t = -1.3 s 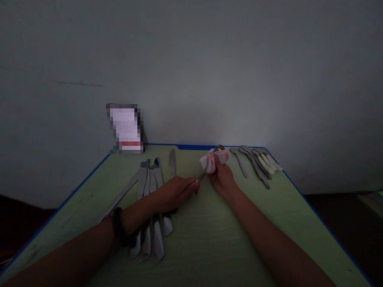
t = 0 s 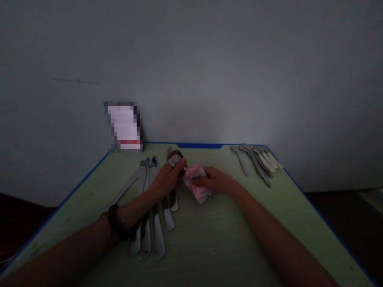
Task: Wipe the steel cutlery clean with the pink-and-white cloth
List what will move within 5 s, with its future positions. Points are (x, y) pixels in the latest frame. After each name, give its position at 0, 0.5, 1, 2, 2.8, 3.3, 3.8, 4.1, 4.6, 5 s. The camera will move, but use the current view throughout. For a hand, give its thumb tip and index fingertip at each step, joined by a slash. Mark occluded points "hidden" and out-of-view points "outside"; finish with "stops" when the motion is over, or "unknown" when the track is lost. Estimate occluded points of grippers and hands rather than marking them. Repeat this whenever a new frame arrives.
pink-and-white cloth: (198, 183) (216, 173) (203, 177) (208, 156) (217, 157) (212, 159) (216, 153) (209, 159) (204, 179) (208, 183)
steel spoon: (187, 170) (186, 167) (186, 164) (188, 171) (201, 173) (198, 174) (191, 155) (195, 155) (201, 160) (206, 163)
left hand: (187, 161)/(183, 175) (181, 156)/(181, 154) (188, 160)/(186, 157) (193, 171)/(195, 180) (199, 181)/(197, 189) (198, 182)/(197, 186) (189, 166)/(190, 177) (191, 165)/(191, 175) (197, 173)/(195, 181) (199, 180)/(196, 173)
right hand: (193, 183)/(194, 185) (215, 176)/(211, 176) (200, 177)/(201, 184) (215, 152)/(210, 152) (219, 153)/(210, 158) (214, 155)/(208, 159) (219, 152)/(215, 152) (206, 160)/(216, 149) (202, 163)/(198, 166) (209, 158)/(207, 165)

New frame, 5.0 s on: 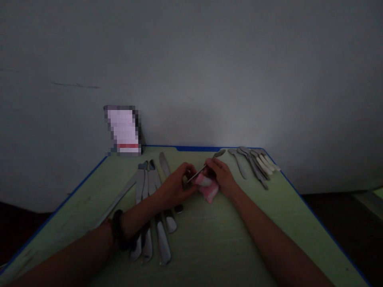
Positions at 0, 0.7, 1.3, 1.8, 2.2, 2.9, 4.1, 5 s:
pink-and-white cloth: (207, 187) (206, 185) (207, 185) (207, 185) (207, 184) (202, 179) (199, 181) (199, 185)
steel spoon: (205, 167) (241, 151) (244, 157) (248, 158) (249, 157) (250, 161) stops
bunch of steel table knives: (147, 210) (147, 210) (147, 210) (147, 210) (147, 210) (147, 210) (144, 205) (140, 205)
left hand: (198, 184)/(195, 176) (192, 185)/(202, 175) (193, 187)/(202, 177) (193, 187)/(202, 177) (193, 187)/(203, 176) (194, 179)/(195, 168) (149, 202)/(141, 178) (145, 207)/(152, 182)
right hand: (208, 161)/(206, 168) (239, 153)/(239, 155) (242, 157)/(242, 158) (239, 160)/(240, 157) (240, 161)/(239, 160) (211, 164)/(210, 163) (208, 172)/(207, 170) (207, 174)/(205, 173)

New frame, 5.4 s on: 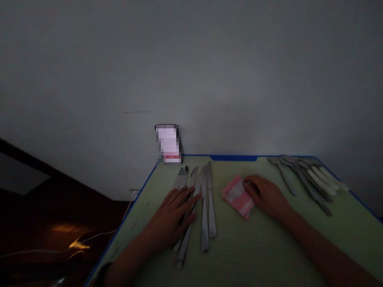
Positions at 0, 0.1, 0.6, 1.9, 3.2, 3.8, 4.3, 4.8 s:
pink-and-white cloth: (239, 196) (238, 195) (237, 193) (235, 182) (256, 169) (241, 175) (233, 179) (239, 176)
steel table knife: (211, 199) (211, 199) (211, 199) (211, 194) hidden (216, 191) (213, 191) (226, 185)
bunch of steel table knives: (188, 212) (189, 211) (191, 211) (188, 204) stops
left hand: (194, 216)/(201, 195) (193, 212)/(201, 194) (201, 219)/(206, 196) (211, 190)/(209, 189) unknown
right hand: (247, 186)/(244, 184) (247, 186)/(244, 183) (247, 185)/(244, 182) (237, 195)/(235, 179) (254, 173)/(255, 171) (252, 177)/(252, 175) (237, 196)/(236, 182) unknown

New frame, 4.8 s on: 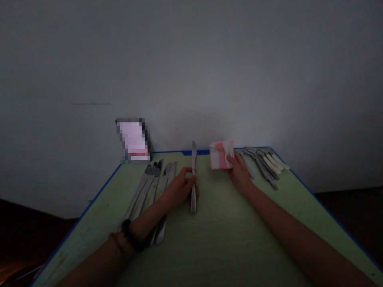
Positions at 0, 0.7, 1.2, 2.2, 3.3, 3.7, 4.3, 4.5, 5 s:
pink-and-white cloth: (206, 168) (214, 162) (212, 165) (228, 158) (224, 157) (232, 158) (230, 158) (231, 157) (208, 167)
steel table knife: (194, 177) (204, 178) (205, 177) (223, 175) (215, 170) (221, 168) (218, 169) (219, 169) (214, 161)
left hand: (198, 177)/(198, 174) (205, 185)/(203, 176) (208, 187)/(207, 191) (208, 200)/(212, 196) (205, 193)/(204, 186) (204, 190)/(197, 166) (203, 188)/(202, 173) (203, 184)/(206, 181) (204, 188)/(203, 198)

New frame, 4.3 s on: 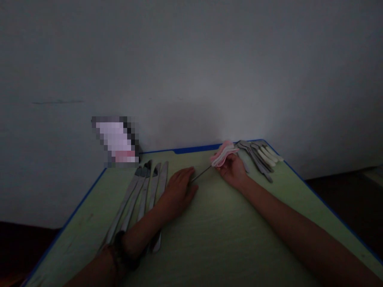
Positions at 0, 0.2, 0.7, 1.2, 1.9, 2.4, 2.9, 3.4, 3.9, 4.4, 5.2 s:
pink-and-white cloth: (224, 154) (225, 152) (201, 165) (207, 160) (215, 154) (211, 156) (209, 162) (211, 160) (207, 164) stops
steel table knife: (212, 166) (213, 166) (208, 158) (211, 174) (205, 172) (202, 173) (201, 176) (202, 176) (200, 177) stops
left hand: (197, 187)/(196, 172) (197, 184)/(201, 179) (199, 187)/(197, 198) (202, 194)/(196, 210) (200, 184)/(198, 196) (198, 184)/(200, 183) (199, 184)/(195, 195) (200, 188)/(195, 193) (200, 185)/(198, 191) stops
right hand: (224, 157)/(222, 154) (227, 154)/(226, 153) (199, 169)/(199, 169) unknown

